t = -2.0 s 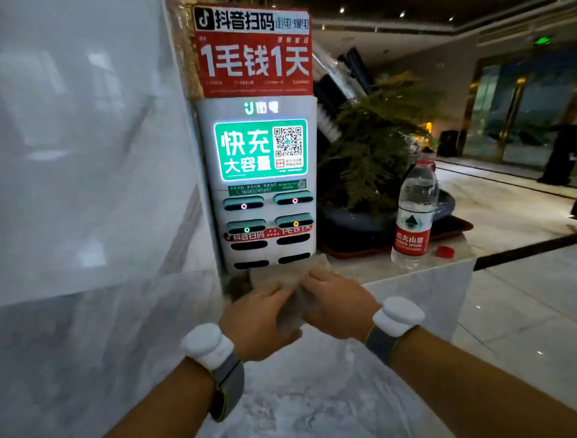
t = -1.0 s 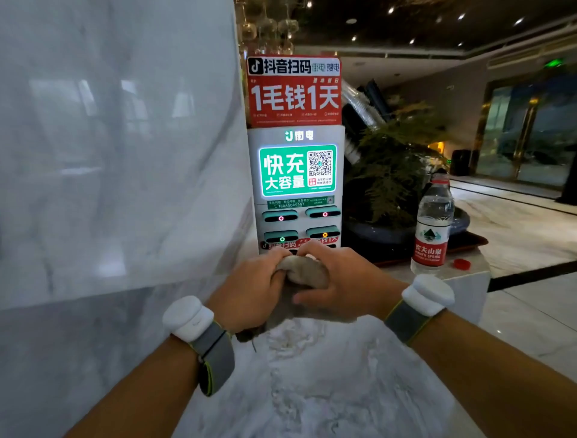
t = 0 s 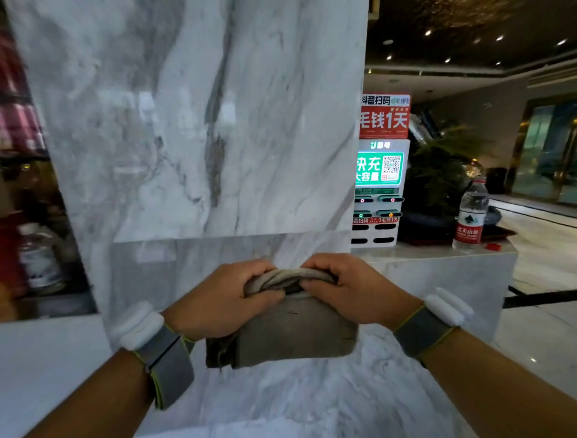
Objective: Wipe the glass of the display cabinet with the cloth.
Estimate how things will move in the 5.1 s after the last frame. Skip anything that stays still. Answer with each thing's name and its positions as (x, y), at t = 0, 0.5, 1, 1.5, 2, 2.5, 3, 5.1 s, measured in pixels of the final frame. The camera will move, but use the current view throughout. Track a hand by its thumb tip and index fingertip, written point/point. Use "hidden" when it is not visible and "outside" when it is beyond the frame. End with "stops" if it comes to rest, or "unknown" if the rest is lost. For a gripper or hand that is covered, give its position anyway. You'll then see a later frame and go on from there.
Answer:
grey-brown cloth: (288, 323) outside outside outside outside outside (3, 183) outside
left hand: (286, 294)/(287, 283) (26, 420)/(33, 415) outside outside outside outside (12, 204)/(3, 172) outside
right hand: (300, 280)/(297, 282) (72, 386)/(58, 362) outside outside outside (2, 182)/outside (10, 190)/(4, 172) outside

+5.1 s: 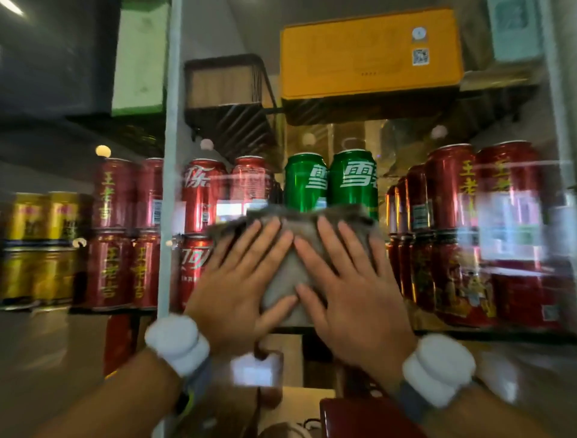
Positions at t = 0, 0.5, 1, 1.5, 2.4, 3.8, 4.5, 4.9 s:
grey-brown cloth: (290, 266) (254, 250) (235, 278) (242, 197) (333, 206) (475, 242) (423, 265) (401, 406)
left hand: (292, 293)/(287, 234) (255, 278)/(244, 221) (235, 307)/(229, 249) (242, 224)/(233, 169) (332, 231)/(321, 174) (481, 271)/(464, 205) (426, 299)/(408, 233) outside/(390, 373)
right hand: (301, 266)/(299, 225) (258, 267)/(261, 220) (241, 305)/(241, 257) (249, 214)/(250, 171) (340, 223)/(346, 174) (489, 264)/(487, 209) (437, 292)/(437, 233) outside/(408, 376)

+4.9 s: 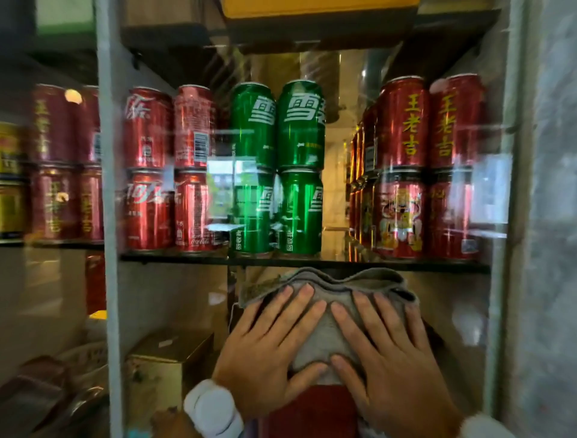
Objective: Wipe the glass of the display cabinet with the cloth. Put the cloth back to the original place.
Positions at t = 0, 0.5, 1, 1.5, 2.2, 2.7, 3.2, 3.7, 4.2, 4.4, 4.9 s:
grey-brown cloth: (326, 325) (245, 291) (187, 281) (299, 273) (377, 267) (407, 192) (403, 239) (442, 268) (523, 413) outside outside
left hand: (325, 363)/(320, 299) (244, 324)/(238, 262) (193, 308)/(181, 250) (303, 303)/(294, 245) (378, 301)/(370, 238) (409, 221)/(401, 158) (382, 290)/(394, 239) (405, 274)/(414, 258) (510, 419)/(452, 345) (502, 430)/(495, 403) outside
right hand: (335, 357)/(336, 301) (254, 320)/(258, 268) (197, 309)/(197, 260) (314, 298)/(314, 252) (393, 292)/(394, 242) (420, 212)/(425, 160) (420, 303)/(415, 222) (489, 283)/(484, 257) (550, 313)/(526, 317) outside outside

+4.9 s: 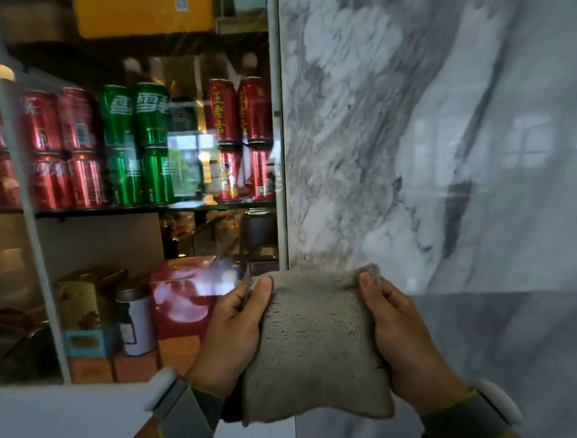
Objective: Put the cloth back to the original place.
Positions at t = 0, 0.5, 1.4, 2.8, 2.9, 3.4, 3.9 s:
grey-brown cloth: (316, 343) outside outside outside outside outside outside
left hand: (270, 279)/(287, 280) (466, 381)/(458, 356) outside outside outside outside outside
right hand: (360, 274)/(341, 282) outside/(540, 355) outside outside outside outside outside

